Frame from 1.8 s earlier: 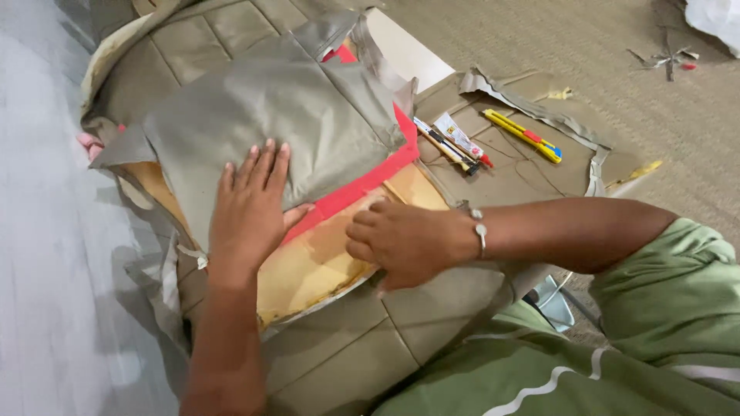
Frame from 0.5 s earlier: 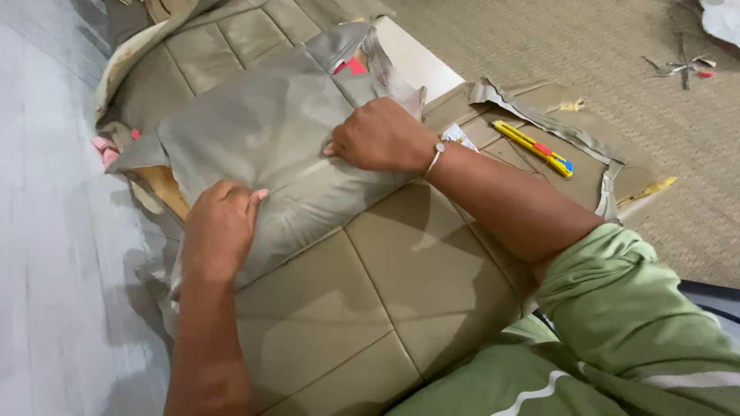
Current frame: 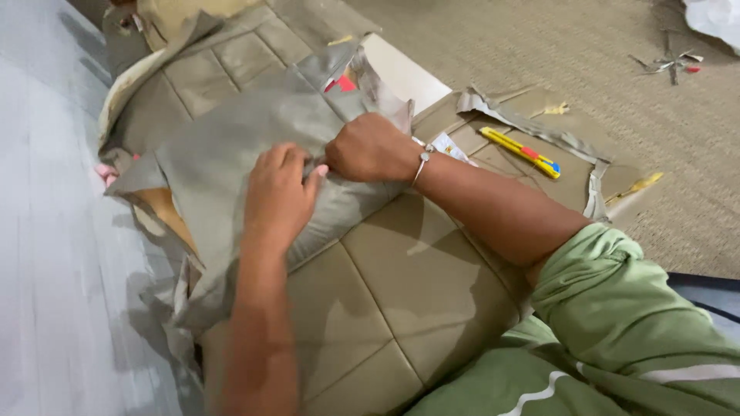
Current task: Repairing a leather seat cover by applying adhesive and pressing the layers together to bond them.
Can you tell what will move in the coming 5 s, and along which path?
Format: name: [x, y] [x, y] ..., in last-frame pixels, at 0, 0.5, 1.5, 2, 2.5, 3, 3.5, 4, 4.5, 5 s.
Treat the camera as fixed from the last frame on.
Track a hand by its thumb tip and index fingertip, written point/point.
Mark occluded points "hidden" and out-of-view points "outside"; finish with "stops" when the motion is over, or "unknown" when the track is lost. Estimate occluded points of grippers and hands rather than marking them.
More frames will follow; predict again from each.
left hand: [323, 169]/[305, 163] [322, 166]/[309, 168] [320, 167]/[314, 174] stops
right hand: [328, 160]/[354, 162] [372, 166]/[370, 148] [372, 142]/[390, 141] [404, 170]/[399, 173] [418, 169]/[418, 170] [419, 180]/[415, 176] [416, 215]/[413, 214] [380, 174]/[381, 148] [372, 138]/[376, 128] [351, 133]/[338, 114]

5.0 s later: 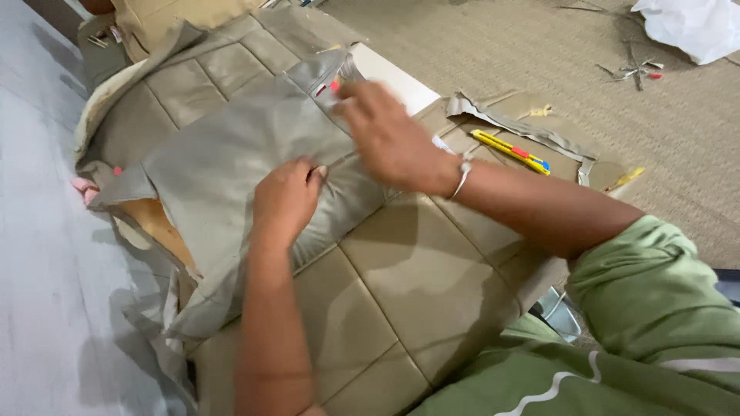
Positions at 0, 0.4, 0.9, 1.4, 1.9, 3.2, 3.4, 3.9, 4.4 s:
left hand: [323, 170]/[314, 177] [313, 179]/[307, 182] [255, 254]/[239, 251] [248, 241]/[245, 242] [239, 223]/[234, 234] [219, 252]/[213, 271] [216, 237]/[194, 245] [259, 144]/[243, 145] [279, 164]/[271, 147]
right hand: [351, 132]/[337, 115] [285, 176]/[283, 135] [290, 195]/[279, 158] [287, 196]/[276, 162] [292, 192]/[265, 168] [288, 206]/[266, 199] [287, 205]/[268, 198] [283, 199]/[279, 151] [304, 191]/[306, 165]

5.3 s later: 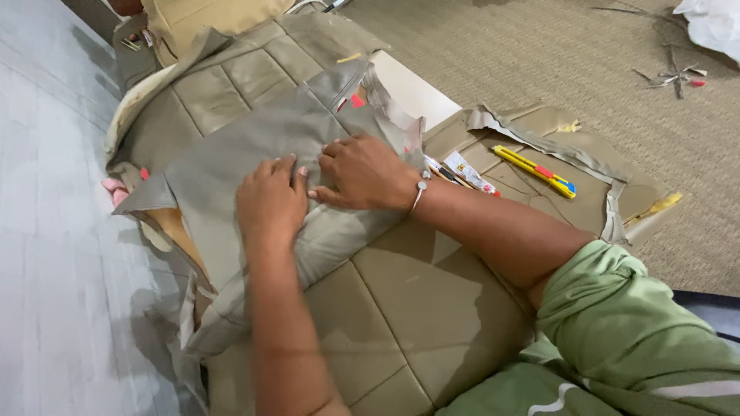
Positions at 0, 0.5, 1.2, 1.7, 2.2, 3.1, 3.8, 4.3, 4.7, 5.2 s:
grey leather seat cover panel with foam and red backing: [281, 191] [281, 191] [282, 190] [281, 191] [281, 189] [278, 184] [279, 185] [293, 207] [290, 200] [292, 197]
left hand: [303, 171]/[291, 161] [304, 172]/[294, 166] [311, 176]/[305, 157] [301, 167]/[292, 151] [337, 202]/[311, 163] [332, 190]/[307, 160] [304, 172]/[304, 154] [322, 221]/[292, 174] [312, 247]/[298, 196] [296, 185]/[300, 176]
right hand: [312, 193]/[331, 168] [314, 190]/[321, 146] [314, 191]/[311, 154] [314, 182]/[311, 150] [316, 175]/[309, 150] [318, 181]/[325, 151] [312, 174]/[315, 154] [372, 226]/[374, 211] [385, 184]/[350, 156] [350, 141]/[341, 137]

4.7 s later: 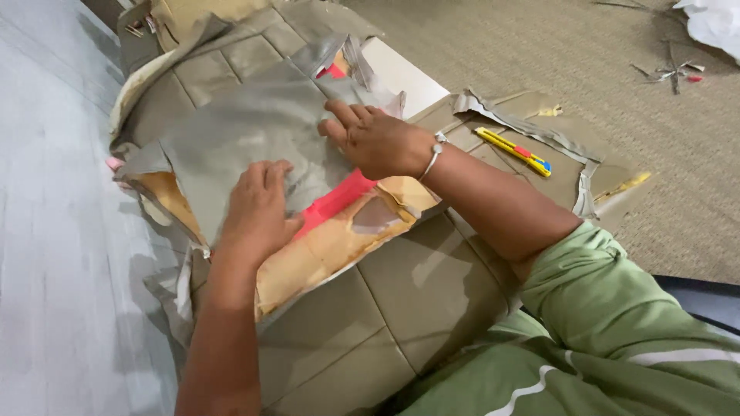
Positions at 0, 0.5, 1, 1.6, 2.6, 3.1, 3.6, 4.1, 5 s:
left hand: [302, 218]/[289, 168] [286, 155]/[290, 148] [282, 170]/[280, 169] [272, 173]/[276, 174] [292, 181]/[281, 147] [298, 180]/[286, 148] [300, 187]/[291, 153] [299, 176]/[291, 151] [314, 167]/[302, 139]
right hand: [370, 157]/[338, 130] [337, 115]/[330, 112] [337, 120]/[331, 120] [292, 154]/[292, 149] [295, 181]/[294, 171] [306, 176]/[308, 166] [314, 173]/[317, 161] [324, 164]/[329, 152] [329, 158]/[330, 150]

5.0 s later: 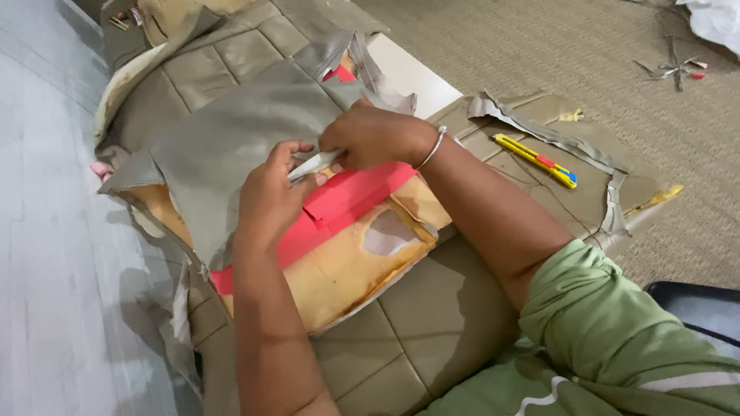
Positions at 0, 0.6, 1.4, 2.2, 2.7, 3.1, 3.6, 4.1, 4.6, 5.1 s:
left hand: [322, 181]/[309, 149] [331, 170]/[313, 139] [343, 168]/[318, 136] [340, 157]/[323, 138] [345, 158]/[329, 138] [344, 156]/[325, 140] [329, 151]/[320, 155] [330, 162]/[321, 157] [324, 173]/[314, 169] [311, 178]/[303, 171]
right hand: [337, 170]/[338, 160] [347, 161]/[345, 152] [355, 153]/[341, 142] [360, 148]/[347, 138] [367, 142]/[356, 131] [367, 125]/[351, 117] [354, 162]/[341, 143] [343, 169]/[335, 156] [336, 166]/[333, 155] [326, 171]/[323, 163]

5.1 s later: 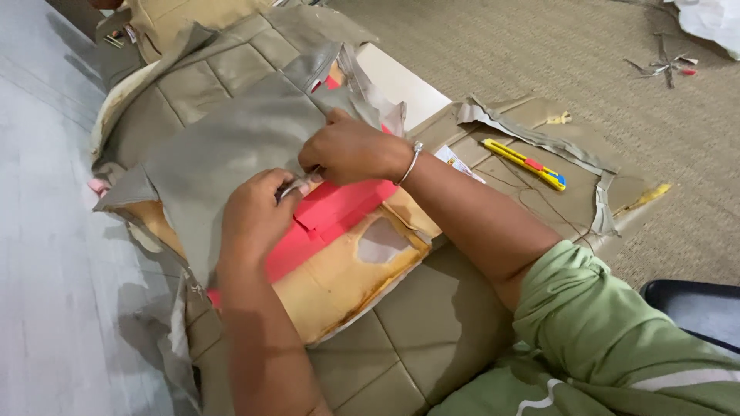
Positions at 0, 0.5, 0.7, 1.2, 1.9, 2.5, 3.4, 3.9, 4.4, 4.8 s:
grey leather seat cover panel with foam and red backing: [275, 187] [277, 190] [276, 189] [276, 188] [277, 188] [275, 189] [279, 200] stops
left hand: [302, 190]/[295, 183] [296, 214]/[280, 199] [288, 212]/[286, 203] [264, 203]/[267, 204] [271, 212]/[275, 205] [287, 211]/[284, 215] [303, 253]/[269, 198] [312, 264]/[291, 212] [299, 239]/[310, 212] [312, 257]/[328, 233]
right hand: [317, 183]/[314, 175] [306, 189]/[308, 182] [304, 205]/[302, 186] [292, 212]/[290, 194] [292, 209]/[289, 193] [322, 189]/[313, 190] [317, 199]/[306, 195] [319, 215]/[313, 215] [353, 207]/[351, 205] [353, 214]/[349, 215]

